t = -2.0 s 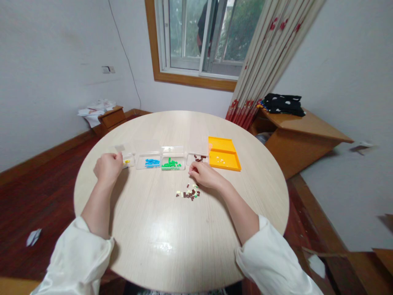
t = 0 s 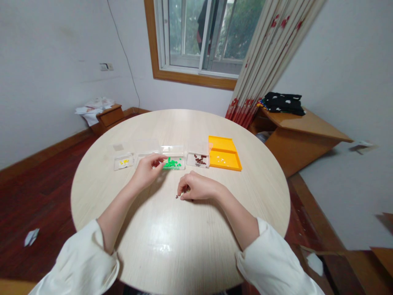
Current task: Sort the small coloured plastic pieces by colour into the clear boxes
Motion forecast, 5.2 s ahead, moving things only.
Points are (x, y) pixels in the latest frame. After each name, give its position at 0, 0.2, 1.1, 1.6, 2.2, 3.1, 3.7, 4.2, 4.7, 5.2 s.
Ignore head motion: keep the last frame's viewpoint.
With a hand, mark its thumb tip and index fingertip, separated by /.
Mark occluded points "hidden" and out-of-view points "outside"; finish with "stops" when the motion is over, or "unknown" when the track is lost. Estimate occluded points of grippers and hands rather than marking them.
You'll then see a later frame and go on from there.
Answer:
small white plastic piece: hidden hidden (174, 165) (185, 167) (224, 153) hidden hidden hidden hidden hidden
left hand: (165, 162)/(168, 161) (165, 162)/(169, 161) (176, 165)/(177, 170) (188, 166)/(187, 175) (187, 180)/(192, 182) (188, 186)/(190, 183) (185, 184)/(189, 187) (186, 184)/(187, 184) (184, 178)/(184, 181) (185, 174)/(187, 174)
right hand: (183, 198)/(179, 199) (181, 182)/(179, 187) (223, 151)/(222, 151) (186, 167)/(182, 168) (226, 154)/(222, 151) (203, 187)/(196, 189) (202, 156)/(200, 158) (209, 154)/(204, 150) (192, 168)/(188, 166) (195, 162)/(190, 162)

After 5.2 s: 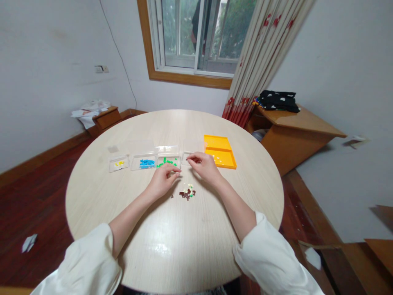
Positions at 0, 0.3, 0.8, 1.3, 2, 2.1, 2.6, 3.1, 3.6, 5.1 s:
small white plastic piece: hidden (185, 183) (178, 169) (210, 145) hidden hidden hidden hidden hidden hidden
small white plastic piece: hidden hidden hidden hidden (188, 177) (186, 169) (189, 162) (216, 151) hidden hidden
left hand: (180, 173)/(182, 173) (183, 184)/(187, 185) (180, 170)/(180, 173) (189, 181)/(193, 180) (188, 177)/(189, 179) (187, 173)/(188, 174) (185, 166)/(183, 171) (181, 160)/(178, 170) (181, 163)/(179, 167) (184, 195)/(182, 192)
right hand: (189, 161)/(185, 162) (197, 156)/(192, 153) (180, 173)/(177, 171) (211, 145)/(208, 148) (194, 164)/(193, 166) (187, 172)/(185, 171) (189, 162)/(189, 164) (217, 152)/(214, 152) (190, 159)/(188, 155) (197, 188)/(196, 187)

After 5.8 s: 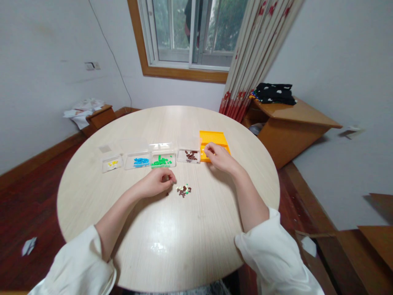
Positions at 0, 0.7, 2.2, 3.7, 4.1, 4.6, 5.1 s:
small white plastic piece: hidden hidden (180, 188) (175, 169) (178, 170) (175, 169) (212, 149)
left hand: (170, 183)/(175, 185) (178, 183)/(179, 185) (179, 188)/(182, 191) (177, 169)/(175, 172) (178, 171)/(177, 169) (179, 169)/(174, 169) (182, 189)/(181, 193)
right hand: (206, 151)/(203, 154) (210, 143)/(208, 146) (192, 182)/(187, 185) (212, 150)/(208, 151) (210, 146)/(205, 147) (178, 170)/(176, 171) (213, 150)/(210, 150)

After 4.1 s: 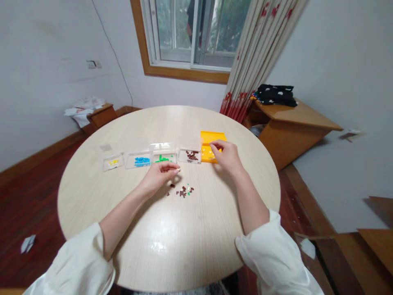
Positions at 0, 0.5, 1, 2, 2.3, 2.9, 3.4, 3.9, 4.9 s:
small white plastic piece: (179, 170) (176, 169) (213, 150) hidden hidden hidden hidden hidden hidden
small white plastic piece: hidden hidden hidden (182, 180) (181, 174) (178, 171) (176, 170) (212, 149) hidden
small white plastic piece: hidden hidden hidden (187, 187) (197, 160) (213, 146) hidden hidden hidden
small green plastic piece: hidden hidden hidden hidden (188, 184) (188, 184) (188, 184) (188, 184) (184, 175)
left hand: (180, 171)/(178, 169) (180, 169)/(175, 169) (182, 189)/(182, 193) (183, 180)/(182, 181) (182, 176)/(183, 177) (180, 172)/(175, 170) (181, 170)/(173, 170) (183, 182)/(184, 185) (177, 170)/(177, 174)
right hand: (212, 146)/(207, 147) (179, 170)/(177, 171) (214, 150)/(211, 150) (194, 187)/(189, 192) (195, 166)/(194, 167) (212, 146)/(209, 147) (178, 171)/(179, 173) (213, 150)/(211, 153) (185, 176)/(184, 178)

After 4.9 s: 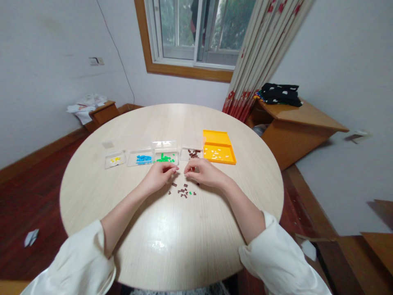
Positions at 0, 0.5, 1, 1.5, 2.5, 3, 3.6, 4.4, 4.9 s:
small green plastic piece: (190, 193) (190, 193) (189, 195) (185, 168) (163, 156) hidden hidden hidden hidden
flat brown plastic piece: (174, 184) (174, 184) (174, 184) (174, 184) (174, 184) (174, 183) (176, 174) (200, 147) hidden
small brown plastic piece: (198, 184) (198, 184) (198, 184) (198, 184) (198, 186) (196, 154) hidden hidden hidden
small brown plastic piece: (185, 185) (185, 185) (185, 185) (185, 185) (185, 185) (185, 185) (185, 185) (187, 184) (183, 171)
small green plastic piece: (185, 175) (181, 172) (162, 157) hidden hidden hidden hidden hidden hidden
left hand: (179, 168)/(179, 173) (181, 170)/(180, 173) (161, 159)/(165, 158) (175, 161)/(177, 168) (162, 159)/(165, 158) (176, 177)/(172, 183) (175, 173)/(176, 176) (183, 183)/(191, 184) (182, 172)/(184, 176)
right hand: (187, 175)/(185, 177) (182, 173)/(185, 174) (190, 198)/(191, 194) (185, 169)/(184, 170) (200, 188)/(197, 188) (198, 155)/(196, 157) (193, 160)/(189, 162) (200, 150)/(197, 146) (182, 168)/(181, 167)

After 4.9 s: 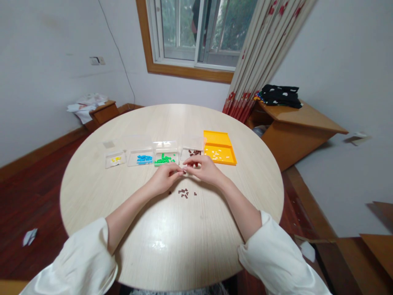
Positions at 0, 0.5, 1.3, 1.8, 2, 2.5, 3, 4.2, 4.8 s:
small brown plastic piece: (184, 171) (185, 166) (194, 148) hidden hidden hidden hidden hidden hidden
small brown plastic piece: hidden (186, 190) (186, 189) (182, 168) (180, 171) (198, 147) hidden hidden hidden
small brown plastic piece: hidden hidden hidden (183, 189) (183, 189) (183, 189) (183, 185) (198, 149) hidden
small brown plastic piece: hidden hidden hidden (179, 192) (179, 192) (179, 192) hidden (179, 191) (178, 168)
left hand: (183, 173)/(185, 176) (180, 167)/(173, 178) (186, 187)/(187, 191) (182, 169)/(181, 173) (182, 168)/(181, 172) (183, 180)/(185, 180) (183, 184)/(184, 187) (179, 191)/(180, 192) (179, 167)/(180, 173)
right hand: (183, 168)/(182, 167) (185, 166)/(185, 166) (194, 153)/(191, 147) (182, 169)/(184, 169) (180, 172)/(180, 171) (197, 150)/(197, 147) (187, 166)/(186, 168) (196, 151)/(194, 147) (178, 170)/(176, 168)

